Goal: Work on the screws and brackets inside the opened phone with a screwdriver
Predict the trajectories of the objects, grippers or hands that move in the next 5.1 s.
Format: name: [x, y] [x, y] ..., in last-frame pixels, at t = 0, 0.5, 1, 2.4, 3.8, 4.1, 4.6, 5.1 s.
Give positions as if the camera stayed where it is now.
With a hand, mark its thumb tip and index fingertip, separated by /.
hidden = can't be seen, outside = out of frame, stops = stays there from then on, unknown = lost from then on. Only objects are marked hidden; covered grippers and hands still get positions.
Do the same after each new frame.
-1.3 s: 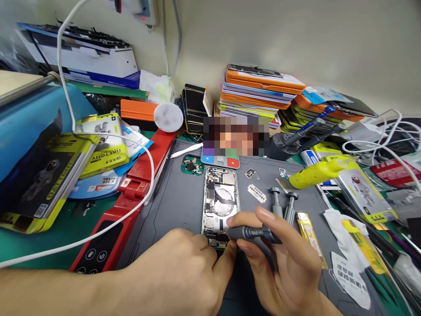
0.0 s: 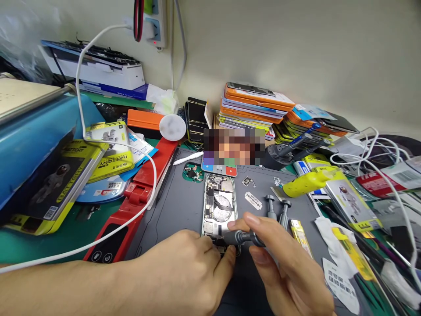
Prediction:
grey precision screwdriver: [239, 238] [242, 239] [240, 242] [243, 239] [240, 243] [247, 240] [285, 215] [278, 219]
left hand: [222, 271]/[234, 256] [221, 269]/[224, 273] [220, 201]/[223, 209] [224, 183]/[205, 208] [231, 192]/[220, 207] [231, 201]/[206, 218] [236, 229]/[225, 226] [233, 225]/[233, 230]
right hand: [255, 244]/[249, 216] [246, 242]/[246, 217] [243, 248]/[247, 223] [245, 249]/[254, 220] [239, 252]/[247, 225] [244, 247]/[264, 220] [295, 220]/[312, 178] [283, 223]/[300, 183]

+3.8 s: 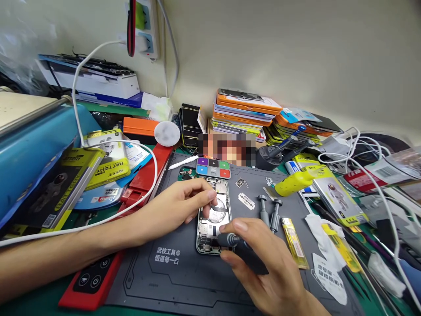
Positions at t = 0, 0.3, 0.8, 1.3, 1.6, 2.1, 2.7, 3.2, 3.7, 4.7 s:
grey precision screwdriver: [229, 240] [236, 237] [271, 212] [264, 215] [264, 214] [258, 212] [263, 222] [243, 238] [233, 242] [309, 209]
left hand: [221, 193]/[212, 207] [222, 201]/[199, 219] [227, 227]/[218, 225] [225, 223]/[225, 229] [225, 224]/[226, 230] [226, 229]/[226, 231] [216, 191]/[221, 209] [216, 194]/[217, 214] [217, 196]/[217, 215] [220, 214]/[210, 230]
right hand: [231, 249]/[233, 222] [235, 244]/[248, 217] [279, 216]/[293, 177] [269, 219]/[282, 181] [271, 219]/[282, 183] [266, 215]/[271, 181] [271, 223]/[292, 189] [238, 246]/[251, 221] [265, 264]/[249, 230] [322, 196]/[312, 163]

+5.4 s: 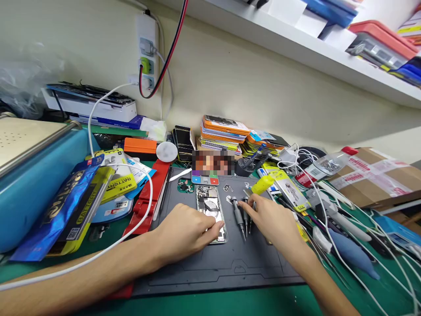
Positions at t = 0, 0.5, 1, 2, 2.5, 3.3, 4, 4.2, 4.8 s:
grey precision screwdriver: [251, 211] hidden hidden [234, 202] stops
grey precision screwdriver: [245, 216] [249, 209] [224, 214] [209, 238] [212, 233] [229, 224] [222, 231] [218, 235] [213, 235]
left hand: [221, 224]/[203, 241] [210, 186]/[204, 210] [206, 208]/[195, 214] [194, 208]/[189, 215] [200, 223]/[194, 231] [203, 213]/[195, 219] [204, 212]/[190, 221] [202, 212]/[192, 221] [203, 208]/[197, 215]
right hand: [241, 202]/[246, 198] [259, 190]/[250, 196] [217, 226]/[226, 198] [211, 237]/[205, 233] [215, 241]/[214, 214] [222, 231]/[228, 200] [219, 238]/[220, 210] [221, 239]/[221, 214] [225, 241]/[211, 219]

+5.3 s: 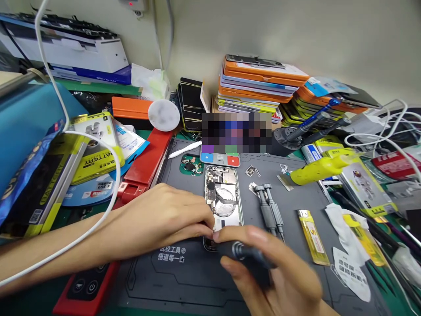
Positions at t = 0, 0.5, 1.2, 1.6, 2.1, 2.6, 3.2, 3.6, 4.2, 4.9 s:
grey precision screwdriver: [237, 250] [256, 245] [237, 237] [240, 241] [265, 234] [247, 236] [239, 247] [242, 251] [261, 233] [264, 232]
left hand: [213, 229]/[209, 231] [209, 237]/[213, 236] [210, 215]/[197, 222] [211, 217]/[201, 220] [209, 231]/[211, 232] [208, 222]/[209, 226] [204, 221]/[210, 226] [209, 227]/[214, 228] [209, 223]/[214, 227] [204, 209]/[212, 210]
right hand: [233, 250]/[246, 223] [242, 250]/[292, 232] [234, 251]/[246, 215] [238, 246]/[251, 213] [251, 237]/[285, 207] [243, 245]/[255, 214] [237, 249]/[244, 230] [249, 263]/[240, 234] [254, 242]/[285, 207] [248, 240]/[284, 202]

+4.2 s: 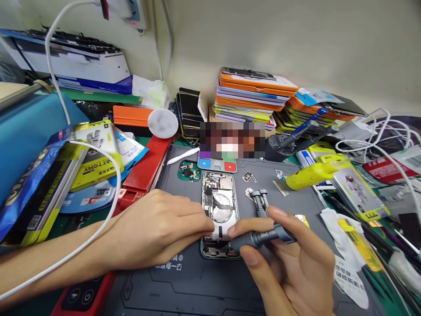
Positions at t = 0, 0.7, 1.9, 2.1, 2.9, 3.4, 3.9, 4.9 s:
grey precision screwdriver: [257, 238] [259, 237] [215, 255] [219, 258] [219, 259] [214, 260] [213, 258] [262, 209]
left hand: [206, 229]/[212, 233] [201, 215]/[210, 216] [202, 210]/[208, 210] [205, 211]/[210, 210] [205, 217]/[212, 216] [205, 214]/[211, 215] [206, 215]/[212, 214] [208, 224]/[214, 224]
right hand: [250, 248]/[277, 211] [245, 246]/[276, 206] [234, 273]/[219, 235] [240, 277]/[221, 244] [245, 276]/[216, 246] [230, 273]/[212, 258] [226, 271]/[210, 256] [263, 213]/[286, 176]

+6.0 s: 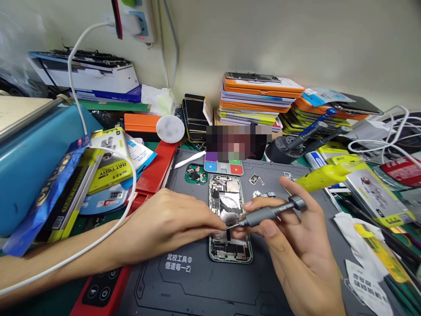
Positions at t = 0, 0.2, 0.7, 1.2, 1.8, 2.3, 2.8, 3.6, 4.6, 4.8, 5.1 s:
grey precision screwdriver: [264, 214] [263, 213] [269, 213] [264, 216] [261, 216] [262, 215] [259, 216] [257, 220] stops
left hand: [218, 229]/[228, 231] [216, 230]/[226, 232] [215, 226]/[226, 226] [214, 227]/[227, 229] [215, 236]/[228, 236] [217, 239]/[228, 237] [217, 239]/[227, 239] [213, 216]/[218, 221] [214, 212]/[208, 225] stops
right hand: [270, 215]/[282, 178] [270, 214]/[280, 178] [272, 218]/[286, 182] [269, 218]/[284, 185] [271, 216]/[278, 184] [268, 215]/[277, 184] [265, 216]/[272, 183] [268, 215]/[270, 181] stops

